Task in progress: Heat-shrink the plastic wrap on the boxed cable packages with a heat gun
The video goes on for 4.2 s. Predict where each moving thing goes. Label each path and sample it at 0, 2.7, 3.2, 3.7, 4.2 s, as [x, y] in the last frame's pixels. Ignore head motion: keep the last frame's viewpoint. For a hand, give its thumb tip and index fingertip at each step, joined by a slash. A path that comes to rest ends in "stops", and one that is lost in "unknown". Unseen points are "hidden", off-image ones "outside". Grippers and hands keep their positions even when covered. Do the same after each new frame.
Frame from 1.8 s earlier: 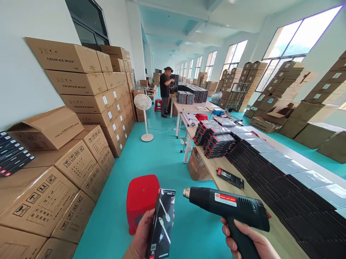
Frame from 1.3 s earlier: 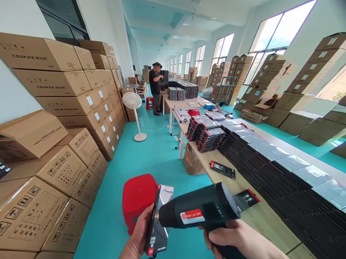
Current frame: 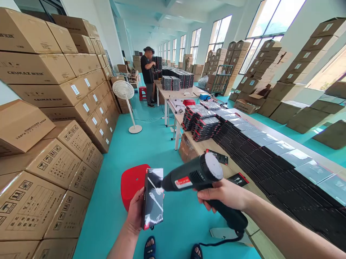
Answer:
black heat gun: [194, 176] [189, 192] [207, 196] [207, 197] [199, 196]
black boxed cable package in plastic wrap: [154, 198] [136, 189] [136, 188] [138, 187] [145, 194]
left hand: [149, 188]/[158, 185] [127, 186]/[135, 180] [133, 190]/[134, 178] [136, 188]/[136, 180] [143, 194]/[145, 189]
right hand: [200, 197]/[200, 197] [193, 211]/[188, 211] [213, 213]/[205, 216] [211, 218]/[202, 219] [202, 215]/[193, 216]

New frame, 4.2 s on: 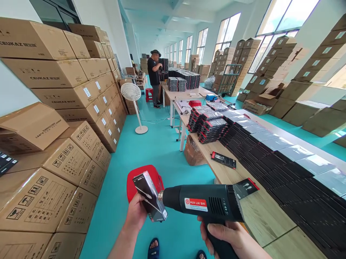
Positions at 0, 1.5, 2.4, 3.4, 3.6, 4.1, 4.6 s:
black heat gun: [204, 201] [211, 206] [203, 185] [179, 216] [182, 194] [186, 176] [185, 175]
black boxed cable package in plastic wrap: [150, 196] [140, 209] [154, 214] [154, 204] [153, 207] stops
left hand: [147, 195]/[149, 190] [138, 192]/[151, 188] [153, 192]/[166, 197] [150, 190]/[158, 193] stops
right hand: [208, 223]/[199, 222] [216, 219]/[208, 225] [205, 197]/[198, 201] [194, 249]/[198, 246] [190, 228]/[194, 227] [189, 194]/[191, 201] [189, 192]/[189, 193]

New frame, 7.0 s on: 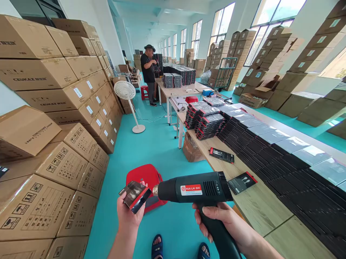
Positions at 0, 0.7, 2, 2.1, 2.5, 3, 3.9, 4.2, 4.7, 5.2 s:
black heat gun: [196, 189] [203, 207] [181, 189] [184, 187] [194, 187] [191, 191] [185, 190] [170, 192] [176, 189] [182, 222]
black boxed cable package in plastic wrap: [136, 196] [137, 194] [144, 198] [148, 198] [146, 196] [148, 198] [142, 199] [136, 199] [140, 208] [133, 206]
left hand: [130, 191]/[133, 181] [131, 192]/[132, 184] [148, 203]/[151, 194] [149, 202]/[151, 193] [146, 201]/[146, 192] [145, 201]/[146, 193] [139, 203]/[142, 193] [141, 202]/[144, 193] [134, 198]/[137, 191] [126, 199]/[128, 193]
right hand: [203, 207]/[194, 208] [208, 231]/[205, 239] [186, 213]/[189, 217] [184, 211]/[188, 216] [196, 204]/[194, 205] [191, 214]/[190, 213] [186, 209]/[186, 210] [177, 215]/[179, 219] [179, 214]/[178, 215] [188, 249]/outside

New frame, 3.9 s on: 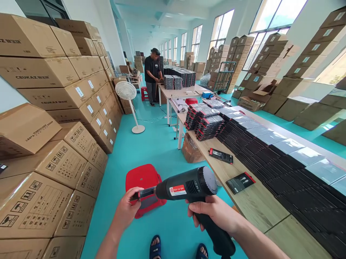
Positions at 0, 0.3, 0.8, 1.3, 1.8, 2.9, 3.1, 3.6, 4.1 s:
black heat gun: [188, 186] [174, 187] [179, 184] [184, 216] [190, 202] [187, 192] [170, 212] [187, 195] [182, 187]
black boxed cable package in plastic wrap: [144, 196] [138, 196] [141, 205] [135, 203] [132, 208] [138, 207] [136, 205] [144, 208] [143, 201]
left hand: [140, 200]/[143, 191] [143, 200]/[146, 191] [136, 195]/[139, 189] [128, 196]/[130, 190] [128, 190]/[137, 187] [126, 198]/[134, 193] [126, 198]/[136, 192] [145, 200]/[145, 193] [141, 208]/[147, 194]
right hand: [189, 203]/[189, 205] [181, 209]/[182, 213] [183, 208]/[181, 209] [191, 242]/[195, 253] [194, 225]/[192, 229] [185, 216]/[184, 219] [179, 229]/[180, 235] [188, 217]/[185, 219] [188, 201]/[185, 201]

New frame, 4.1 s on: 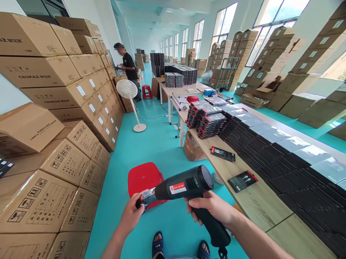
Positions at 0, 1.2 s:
right hand: [190, 199]/[188, 199] [191, 209]/[190, 208]

